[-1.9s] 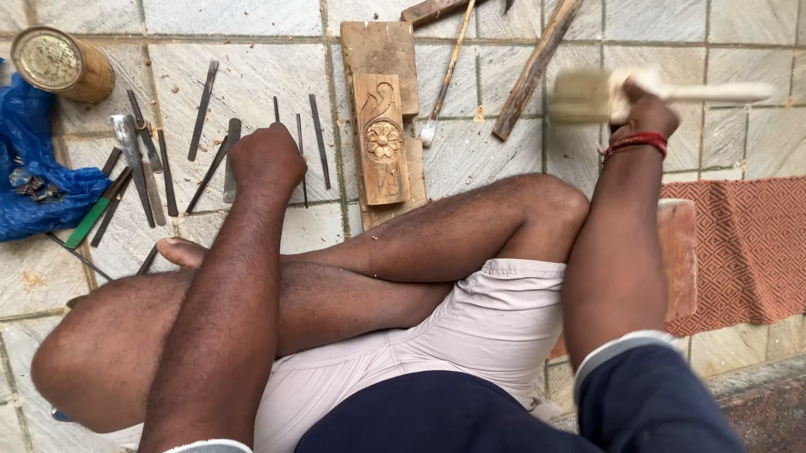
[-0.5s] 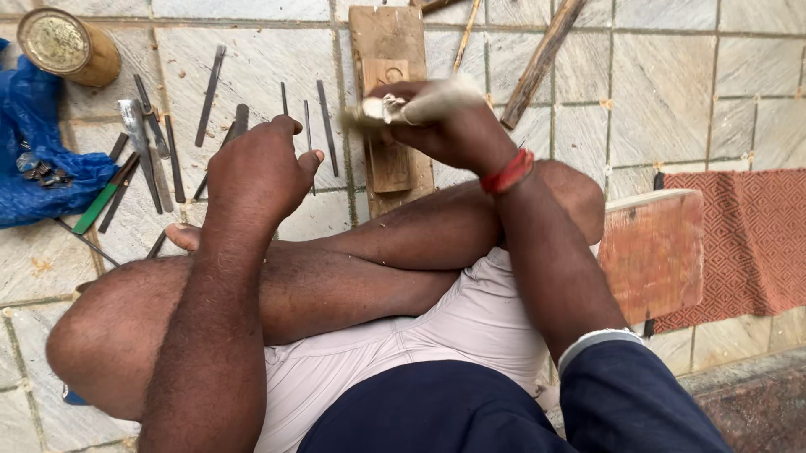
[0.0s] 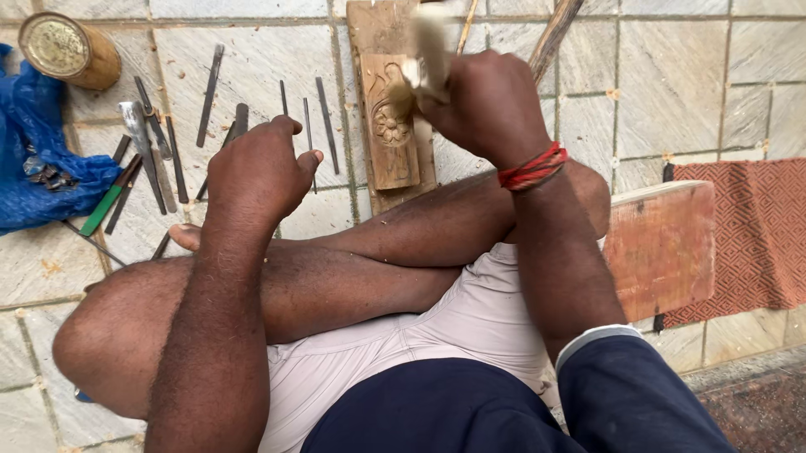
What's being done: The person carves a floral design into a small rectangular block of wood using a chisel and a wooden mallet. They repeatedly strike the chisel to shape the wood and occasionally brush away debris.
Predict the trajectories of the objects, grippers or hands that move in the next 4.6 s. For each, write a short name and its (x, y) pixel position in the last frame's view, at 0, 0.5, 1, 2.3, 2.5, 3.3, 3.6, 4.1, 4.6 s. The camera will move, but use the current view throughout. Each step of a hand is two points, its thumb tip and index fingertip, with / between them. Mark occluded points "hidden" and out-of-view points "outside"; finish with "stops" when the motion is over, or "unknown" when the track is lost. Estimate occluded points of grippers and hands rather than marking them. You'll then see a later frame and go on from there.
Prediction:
wide paintbrush with white handle: (422, 69) (429, 74) (601, 39) (621, 101) stops
flat wooden mallet stick: (554, 35) (554, 35) (554, 35) (554, 35) (579, 57) (747, 7) (553, 61) (512, 69) (513, 120)
thin straight steel chisel: (310, 142) (310, 142) (310, 142) (308, 114) (334, 107) (400, 155) (422, 171) (421, 173) (414, 176)
left hand: (321, 160)/(291, 135) (319, 165)/(292, 140) (313, 158)/(301, 165) (311, 136)/(296, 146) (333, 133)/(319, 123) (415, 199)/(418, 176) (402, 190)/(408, 162) (397, 187)/(413, 164) (391, 189)/(408, 167)
right hand: (408, 100)/(431, 94) (389, 90)/(404, 55) (684, 7)/outside (525, 79)/(570, 64) (519, 84)/(547, 81) (526, 122)/(557, 118) (490, 130)/(512, 126) (494, 133)/(499, 128) (497, 143)/(494, 143)

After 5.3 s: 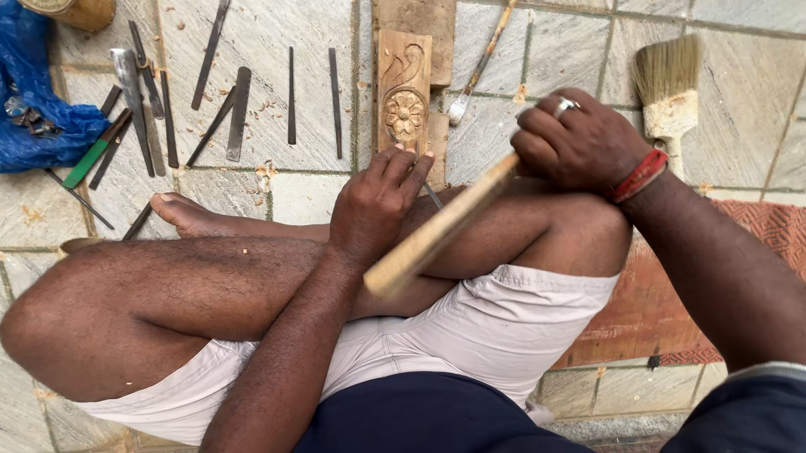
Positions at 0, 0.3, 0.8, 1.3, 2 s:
flat wooden mallet stick: (456, 216) (458, 221) (453, 220) (485, 106) (536, 70)
thin straight steel chisel: (426, 186) (430, 190) (421, 190) (395, 165) (354, 127)
left hand: (402, 181)/(423, 154) (406, 179)/(425, 153) (400, 181)/(420, 160) (348, 109)/(348, 93) (360, 124)/(348, 108)
right hand: (513, 151)/(522, 133) (508, 146)/(519, 132) (516, 150)/(522, 147) (543, 120)/(590, 97) (523, 107)/(544, 55)

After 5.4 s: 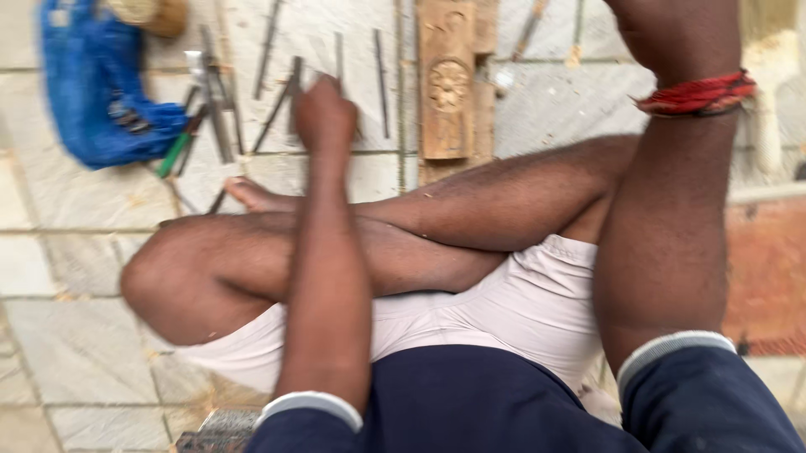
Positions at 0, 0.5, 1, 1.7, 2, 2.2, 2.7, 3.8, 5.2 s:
flat wooden mallet stick: hidden hidden hidden hidden hidden hidden (600, 44) (561, 38) (443, 17)
dark tapered steel chisel: (340, 63) (340, 63) (372, 66) (450, 66) (459, 73) (459, 76) (469, 80) (454, 73) hidden
left hand: (340, 96)/(338, 85) (343, 82)/(331, 90) (375, 73)/(351, 59) (451, 77)/(452, 67) (455, 85)/(458, 74) (456, 88)/(459, 76) (445, 96)/(461, 82) (446, 93)/(450, 88) (452, 97)/(463, 71)

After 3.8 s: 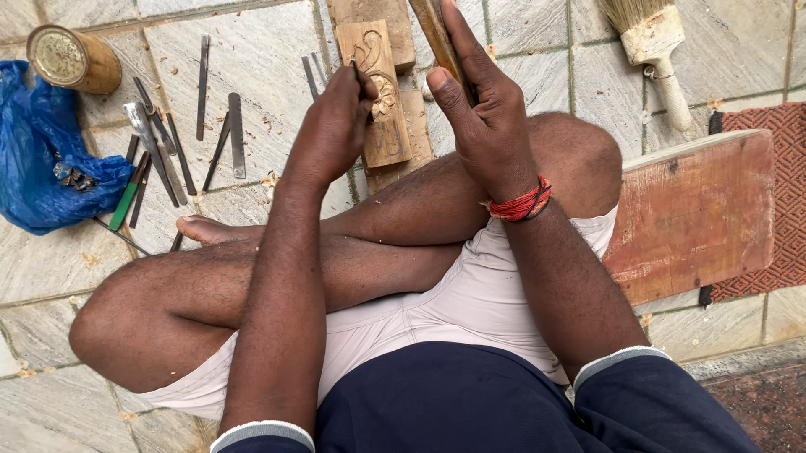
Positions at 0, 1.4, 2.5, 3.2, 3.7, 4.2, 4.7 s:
flat wooden mallet stick: (435, 31) (329, 31) (439, 29) (422, 40) (397, 33) (426, 37) (427, 38)
dark tapered steel chisel: (358, 79) hidden (332, 91) (360, 77) (349, 83) (338, 89) (346, 93)
left hand: (368, 103)/(370, 97) (372, 104)/(375, 79) (350, 98)/(347, 88) (366, 93)/(367, 87) (359, 96)/(360, 84) (356, 96)/(357, 91) (358, 102)/(363, 101)
right hand: (431, 81)/(453, 15) (387, 123)/(392, 58) (436, 77)/(456, 17) (423, 89)/(443, 26) (407, 94)/(418, 26) (426, 81)/(445, 21) (425, 82)/(443, 19)

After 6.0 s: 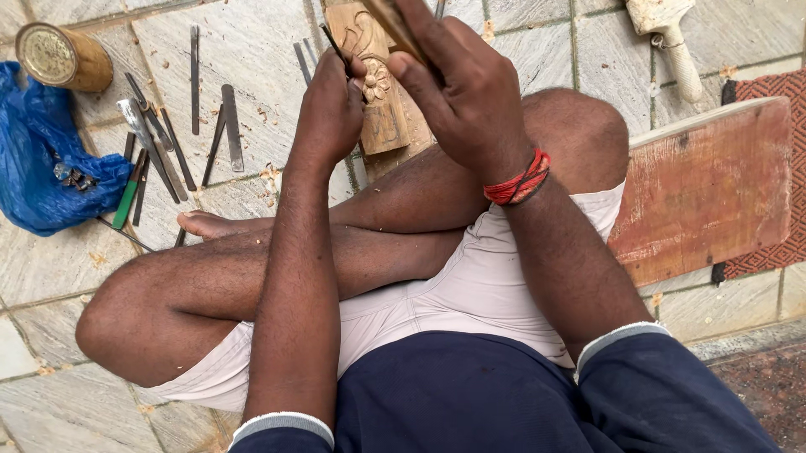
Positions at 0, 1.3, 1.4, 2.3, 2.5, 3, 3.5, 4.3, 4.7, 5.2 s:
flat wooden mallet stick: (388, 18) outside outside outside outside outside outside outside (329, 9) (179, 122)
thin straight steel chisel: (311, 53) (311, 53) (311, 53) (311, 53) (274, 112) (216, 113) (223, 127) (217, 162) (213, 154) (156, 178)
dark tapered steel chisel: (339, 53) (260, 103) (269, 110) (273, 120) stops
left hand: (353, 83)/(358, 75) (276, 123)/(266, 108) (278, 125)/(268, 113) (327, 103)/(330, 114) (331, 105)/(329, 116) (336, 78)/(319, 59) (336, 81)/(326, 73) (335, 96)/(322, 93) (337, 99)/(325, 93) (341, 107)/(324, 106)
right hand: (391, 76)/(391, 5) (454, 15)/outside (455, 8)/outside (439, 10)/outside (438, 9)/outside (434, 13)/outside (418, 30)/outside (419, 24)/outside (367, 71)/(356, 1) (288, 115)/(255, 99)

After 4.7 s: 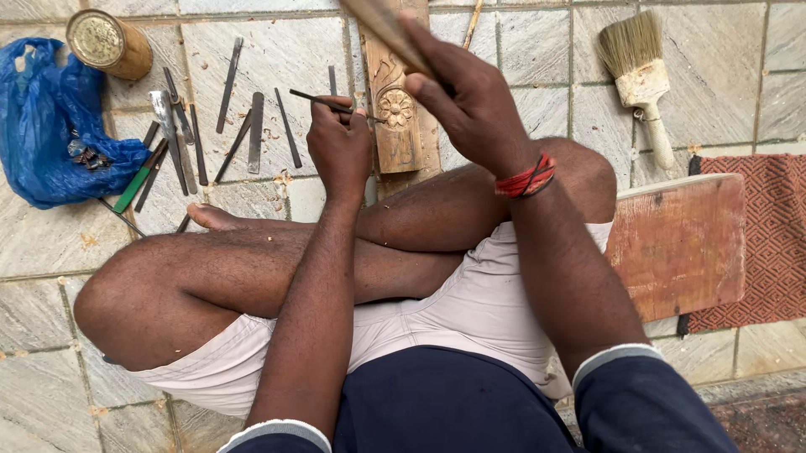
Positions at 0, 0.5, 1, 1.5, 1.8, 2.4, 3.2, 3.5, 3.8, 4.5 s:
flat wooden mallet stick: (382, 25) (236, 100) (240, 77) (369, 19) (311, 30) (271, 22) (507, 23) (506, 22) (480, 23) (260, 136)
thin straight steel chisel: (338, 106) (329, 127) (354, 110) (341, 82) (339, 89) (359, 131) (347, 119) (351, 124) (342, 134) hidden
left hand: (354, 113)/(344, 106) (358, 121)/(342, 117) (360, 106)/(348, 100) (360, 98)/(348, 86) (354, 103)/(348, 92) (367, 123)/(363, 125) (362, 113)/(357, 112) (363, 117)/(358, 115) (358, 122)/(349, 124) (367, 122)/(363, 117)
right hand: (406, 85)/(406, 23) (338, 109)/(312, 89) (369, 101)/(351, 67) (387, 46)/(388, 24) (359, 38)/(357, 23) (358, 46)/(345, 10) (476, 24)/(505, 48) (476, 25)/(500, 48) (462, 29)/(483, 47) (374, 129)/(357, 110)

